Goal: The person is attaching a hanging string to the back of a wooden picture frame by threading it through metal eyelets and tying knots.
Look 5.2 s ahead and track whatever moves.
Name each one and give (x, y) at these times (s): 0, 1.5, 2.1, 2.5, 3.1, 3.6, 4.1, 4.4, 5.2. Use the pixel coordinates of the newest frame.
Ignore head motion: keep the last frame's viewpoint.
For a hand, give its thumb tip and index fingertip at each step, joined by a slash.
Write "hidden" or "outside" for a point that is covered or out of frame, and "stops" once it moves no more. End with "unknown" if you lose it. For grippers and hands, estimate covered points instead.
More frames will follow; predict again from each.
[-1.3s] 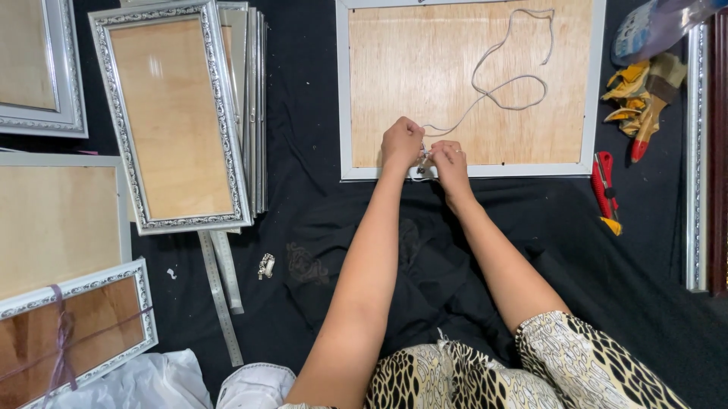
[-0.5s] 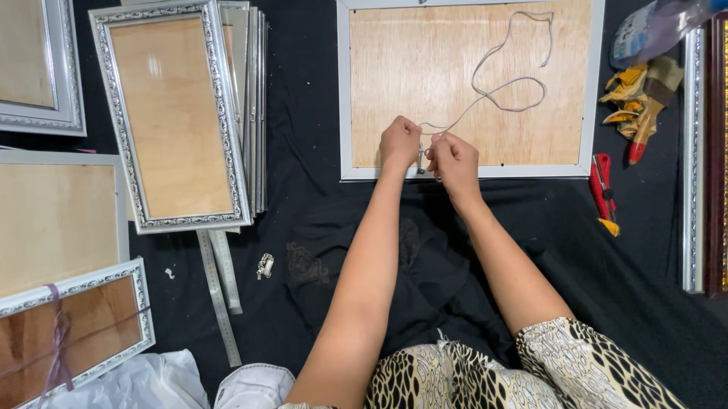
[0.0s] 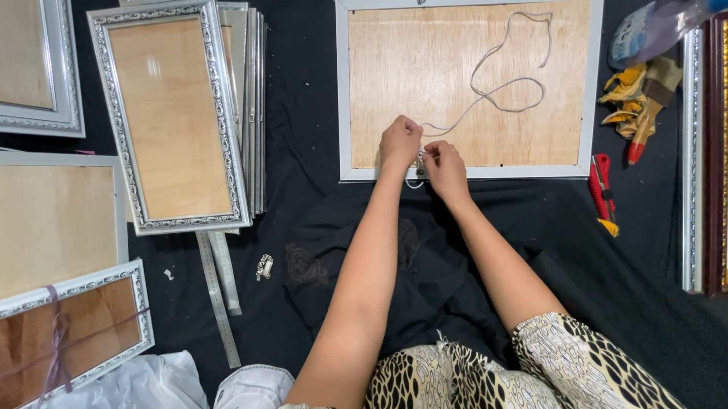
right hand: (426, 156)/(427, 150) (417, 158)/(421, 154) (433, 149)/(431, 161) (433, 141)/(433, 157) (448, 129)/(442, 147) (438, 143)/(442, 141) (418, 160)/(422, 159) (418, 163)/(418, 160) (421, 156)/(421, 152)

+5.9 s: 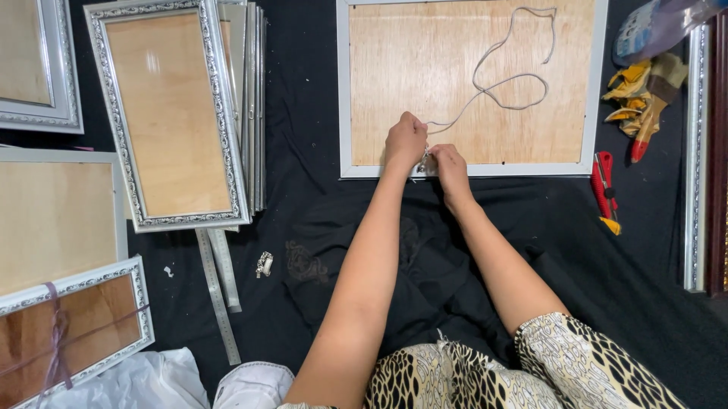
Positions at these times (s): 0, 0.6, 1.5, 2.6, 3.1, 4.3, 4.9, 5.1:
thin grey string: (486, 90) (484, 91) (484, 90) (484, 89) (483, 89) (482, 90) (447, 98) (471, 97)
left hand: (421, 128)/(422, 132) (419, 128)/(421, 132) (419, 125)/(421, 130) (421, 126)/(423, 130) (423, 125)/(421, 130) (429, 115)/(429, 118) (397, 86)/(403, 85) (448, 107)/(452, 95)
right hand: (434, 149)/(426, 152) (448, 127)/(441, 142) (456, 118)/(448, 138) (426, 152)/(427, 152) (448, 138)/(445, 147) (439, 142)/(442, 130) (448, 128)/(446, 139) (527, 87)/(508, 96)

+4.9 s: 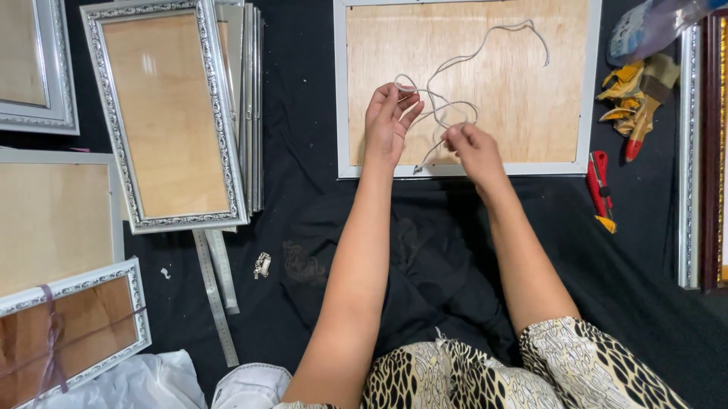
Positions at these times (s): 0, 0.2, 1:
thin grey string: (446, 100) (471, 99) (477, 67)
left hand: (397, 88)/(402, 87) (447, 109)/(452, 97) (425, 125)/(419, 124)
right hand: (448, 130)/(445, 141) (527, 90)/(508, 98) (474, 112)/(506, 75)

